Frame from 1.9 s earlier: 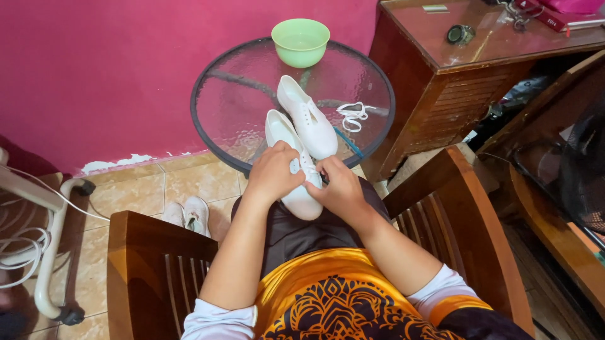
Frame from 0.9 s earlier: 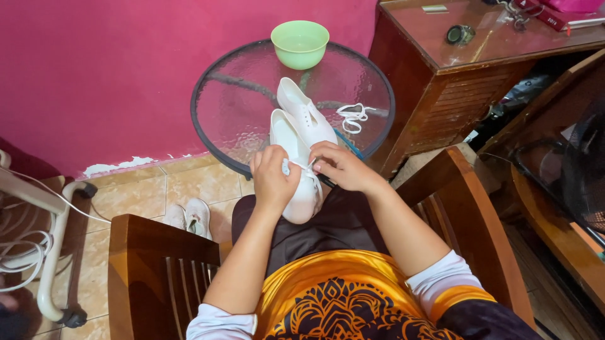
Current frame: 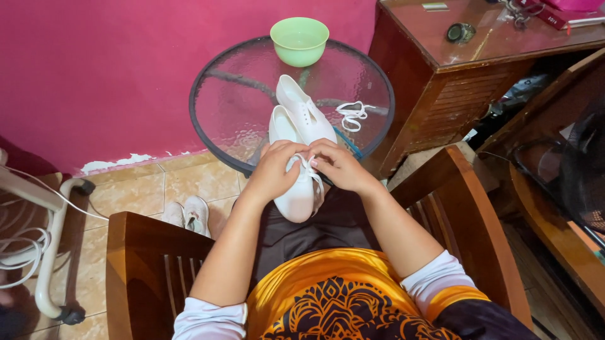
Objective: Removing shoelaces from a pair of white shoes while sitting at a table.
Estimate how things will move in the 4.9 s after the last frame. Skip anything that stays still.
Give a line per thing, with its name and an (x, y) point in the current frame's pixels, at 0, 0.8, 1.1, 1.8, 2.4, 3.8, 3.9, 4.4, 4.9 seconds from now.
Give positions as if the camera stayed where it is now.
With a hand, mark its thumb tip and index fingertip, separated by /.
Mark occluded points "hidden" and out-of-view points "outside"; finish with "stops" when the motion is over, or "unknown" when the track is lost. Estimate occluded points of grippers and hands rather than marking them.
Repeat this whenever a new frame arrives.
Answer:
white shoelace: (306, 166) (307, 164) (308, 165) (290, 179) (273, 170) (287, 170) stops
left hand: (298, 164)/(308, 151) (283, 159)/(291, 142) (304, 172)/(305, 168) (244, 157)/(246, 156) (247, 126)/(249, 125) (283, 165)/(279, 157) (282, 164)/(282, 157) (281, 166)/(279, 160) (278, 163)/(275, 161)
right hand: (311, 163)/(307, 159) (320, 158)/(314, 156) (313, 161)/(309, 156) (315, 164)/(308, 162) (309, 164)/(303, 160) (293, 177)/(290, 177) (293, 175)/(290, 175) (295, 169)/(290, 172) (301, 165)/(295, 167)

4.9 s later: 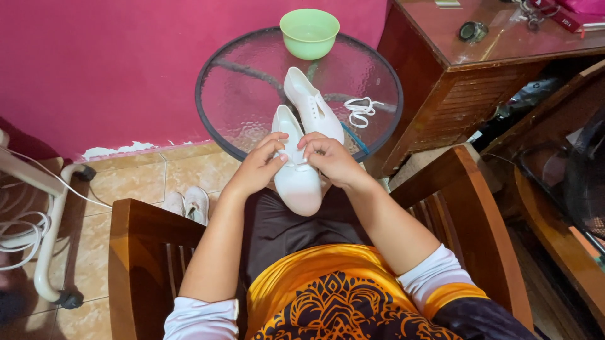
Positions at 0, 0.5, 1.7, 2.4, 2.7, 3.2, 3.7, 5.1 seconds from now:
white shoelace: (295, 161) (296, 168) (293, 168) (294, 168) (296, 168) (303, 170) (320, 159) (335, 169)
right hand: (308, 159)/(302, 161) (303, 167)/(298, 168) (297, 166)/(299, 168) (299, 165)/(292, 166) (305, 170)/(306, 172) (315, 179)/(311, 170) (355, 142)/(351, 143) (369, 155)/(358, 160)

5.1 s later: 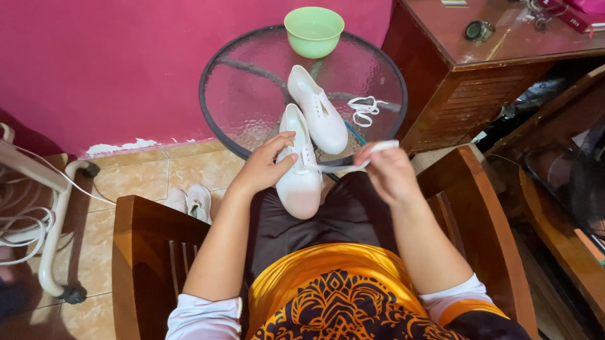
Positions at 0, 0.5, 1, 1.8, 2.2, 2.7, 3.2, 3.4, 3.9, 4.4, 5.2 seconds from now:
white shoelace: (338, 168) (309, 174) (310, 171) (299, 172) (304, 143) (298, 159) (303, 165) (302, 163) (303, 161) (302, 156) (302, 166)
left hand: (295, 158)/(294, 150) (299, 159)/(293, 149) (297, 163)/(291, 150) (295, 165)/(290, 151) (296, 163)/(289, 151) (293, 169)/(288, 152) (296, 172)/(291, 151) (296, 172)/(292, 152) (294, 172)/(292, 153) (298, 191)/(293, 149) (307, 192)/(294, 152)
right hand: (373, 155)/(361, 160) (319, 177)/(315, 172) (322, 167)/(321, 169) (313, 189)/(307, 193) (314, 101)/(313, 102) (307, 184)/(302, 171) (310, 176)/(318, 179) (309, 182)/(318, 179) (300, 189)/(298, 186) (299, 181)/(303, 189) (315, 186)/(311, 177)

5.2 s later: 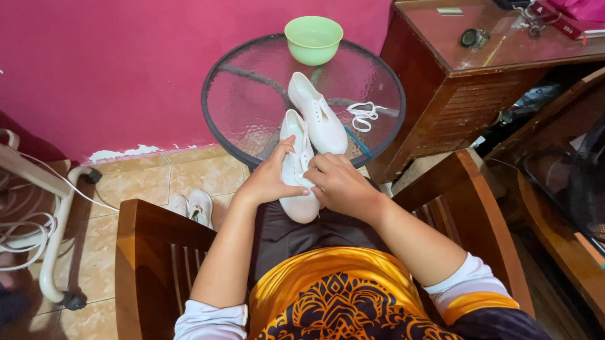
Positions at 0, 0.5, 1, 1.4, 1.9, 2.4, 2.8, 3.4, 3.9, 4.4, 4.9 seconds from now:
white shoelace: (302, 170) (304, 176) (311, 180) (314, 184) (318, 175) (327, 173) (346, 182) (214, 167) (287, 184) (312, 173) (358, 145)
right hand: (315, 189)/(311, 180) (308, 191)/(315, 192) (325, 214)/(320, 201) (329, 229)/(319, 219) (336, 175)/(330, 171) (356, 170)/(345, 171) (375, 197)/(367, 202) (256, 177)/(258, 165) (309, 173)/(312, 173) (352, 155)/(351, 153) (426, 107)/(428, 106)

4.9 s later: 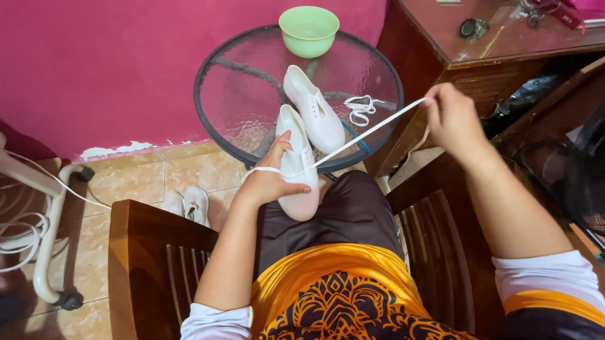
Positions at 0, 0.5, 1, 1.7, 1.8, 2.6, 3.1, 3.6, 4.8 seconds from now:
white shoe: (297, 163) (295, 164) (295, 165) (293, 165) (293, 165) (295, 164) (294, 165) (295, 165) (289, 135)
white shoelace: (354, 141) (291, 175) (338, 168) (403, 144) (439, 148) (384, 55) (352, 97) (350, 104) (350, 104)
right hand: (424, 100)/(426, 99) (311, 172)/(308, 165) (349, 168)/(344, 171) (417, 132)/(412, 133) (453, 124)/(444, 127) (391, 19)/(385, 21) (361, 91)/(354, 86) (311, 155)/(301, 138) (324, 145)/(328, 130)

